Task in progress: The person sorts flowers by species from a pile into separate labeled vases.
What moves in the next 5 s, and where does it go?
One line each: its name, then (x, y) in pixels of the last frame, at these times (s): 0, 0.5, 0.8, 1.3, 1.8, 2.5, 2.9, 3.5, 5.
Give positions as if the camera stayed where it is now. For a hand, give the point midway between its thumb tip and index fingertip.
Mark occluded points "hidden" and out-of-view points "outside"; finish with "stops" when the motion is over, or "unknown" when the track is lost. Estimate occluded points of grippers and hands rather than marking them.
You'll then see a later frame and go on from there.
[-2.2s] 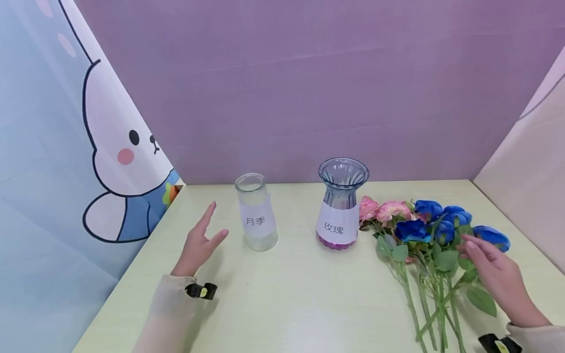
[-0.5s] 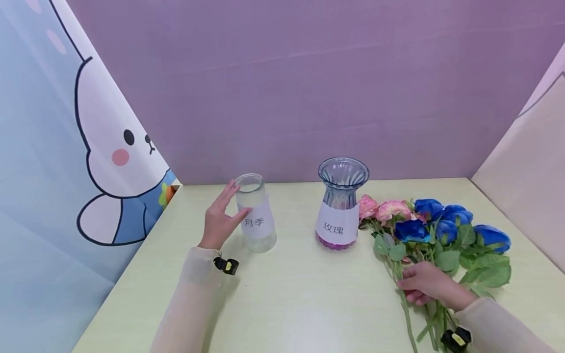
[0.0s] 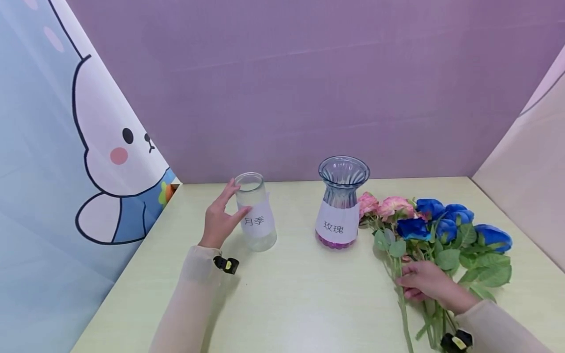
pink rose stem with bud: (388, 225) (386, 222) (386, 219) (399, 210) (427, 202) (444, 212) (444, 229) (430, 230) (423, 183)
right hand: (398, 283) (396, 275) (396, 272) (394, 266) (396, 252) (377, 243) (364, 239) (345, 228) (326, 176)

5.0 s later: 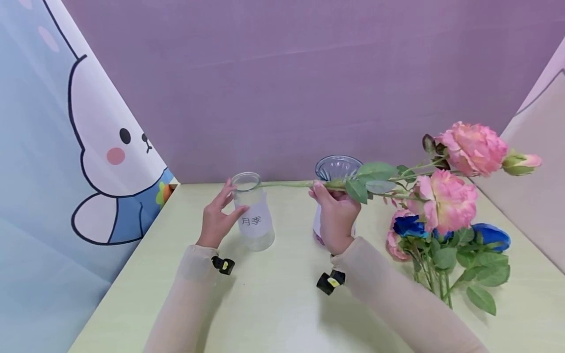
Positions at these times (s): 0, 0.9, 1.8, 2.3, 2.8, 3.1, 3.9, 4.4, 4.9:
pink rose stem with bud: (419, 181) (381, 122) (333, 87) (306, 80) (273, 78) (262, 89) (238, 104) (235, 139) (245, 134)
right hand: (324, 175) (294, 157) (280, 150) (268, 150) (261, 153) (257, 163) (250, 172) (251, 173) (259, 178)

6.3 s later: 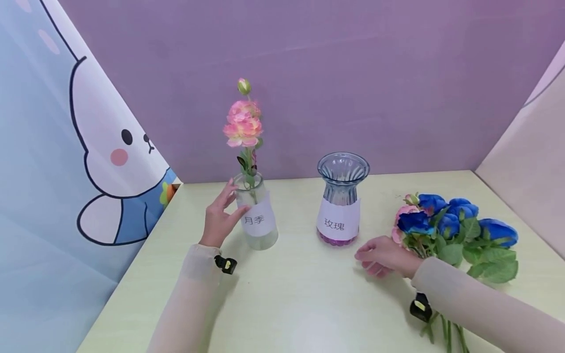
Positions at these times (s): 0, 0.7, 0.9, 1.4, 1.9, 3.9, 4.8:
left hand: (242, 199) (242, 197) (244, 193) (313, 183) (325, 178) stops
right hand: (355, 258) (403, 267) (416, 267) (431, 253) (422, 248) unknown

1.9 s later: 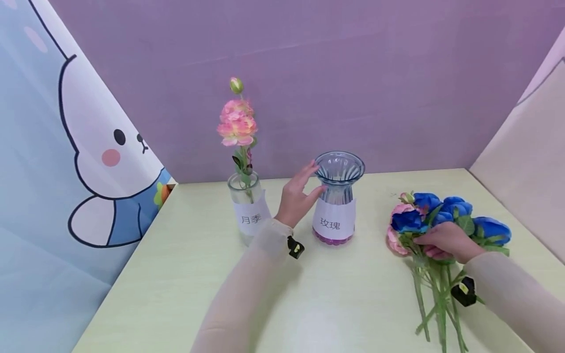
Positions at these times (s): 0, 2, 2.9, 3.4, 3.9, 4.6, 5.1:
blue rose: (410, 227) hidden hidden hidden hidden (409, 112) (377, 128)

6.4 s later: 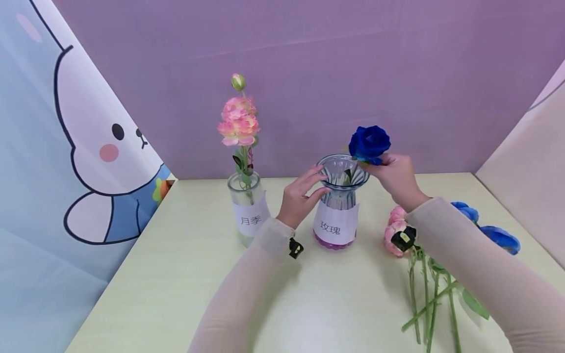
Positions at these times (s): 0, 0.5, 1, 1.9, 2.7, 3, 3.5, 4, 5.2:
blue rose: (366, 151) (338, 166) stops
pink rose stem with bud: (395, 236) (395, 236) (395, 236) (395, 236) (395, 236) (395, 236) (403, 240) (409, 232) (455, 220)
left hand: (326, 184) (326, 185) (326, 185) (301, 176) (231, 190) (235, 191) (239, 191) stops
right hand: (360, 161) (371, 165) (417, 189) (420, 231) (415, 255) (414, 272) (411, 281) (408, 270) (406, 237)

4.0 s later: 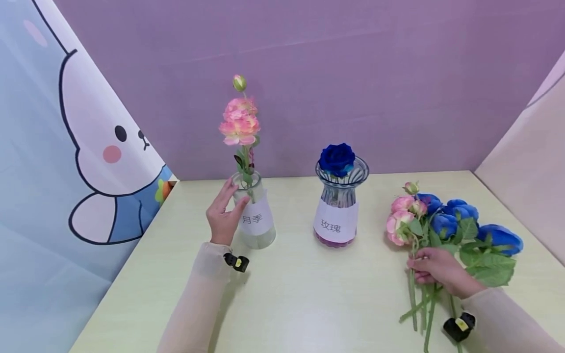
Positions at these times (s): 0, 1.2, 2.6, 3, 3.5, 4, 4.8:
pink rose stem with bud: (407, 227) (450, 212) (426, 240) (413, 233) (388, 235) (389, 227) (371, 192)
right hand: (408, 267) (405, 234) (355, 229) (342, 223) (321, 220) (319, 207) (303, 181)

